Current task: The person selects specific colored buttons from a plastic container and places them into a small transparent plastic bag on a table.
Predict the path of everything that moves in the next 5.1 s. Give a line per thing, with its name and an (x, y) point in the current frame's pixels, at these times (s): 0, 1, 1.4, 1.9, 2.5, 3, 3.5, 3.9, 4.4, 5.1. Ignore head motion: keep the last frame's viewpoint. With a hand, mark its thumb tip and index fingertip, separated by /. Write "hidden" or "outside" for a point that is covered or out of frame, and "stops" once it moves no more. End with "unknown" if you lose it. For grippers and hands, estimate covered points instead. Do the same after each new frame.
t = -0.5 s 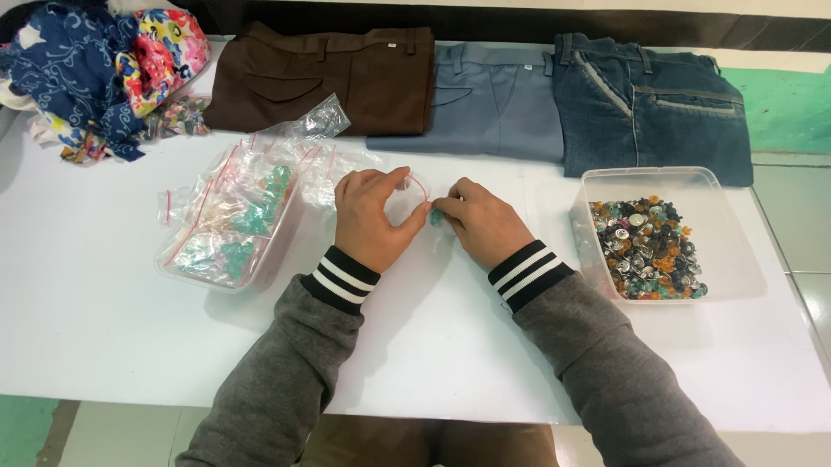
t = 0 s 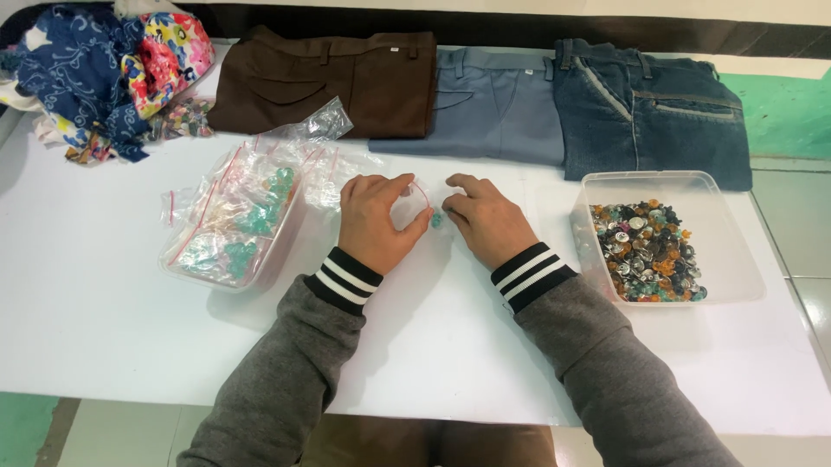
small clear zip bag: (409, 208) (421, 212) (428, 217) (403, 203) (426, 214) (402, 220) (404, 227) (424, 238) (448, 243) (294, 195)
left hand: (430, 212)/(412, 180) (444, 221)/(426, 187) (449, 224)/(432, 190) (426, 206)/(406, 179) (451, 224)/(433, 190) (421, 201)/(401, 192) (411, 202)/(401, 190) (439, 217)/(421, 180) (435, 269)/(439, 212) (273, 209)/(268, 169)
right hand: (453, 215)/(447, 210) (464, 196)/(459, 189) (450, 197)/(446, 188) (447, 226)/(439, 217) (449, 203)/(437, 187) (444, 218)/(438, 205) (423, 256)/(420, 235) (440, 233)/(440, 184) (440, 244)/(442, 235) (318, 204)/(325, 206)

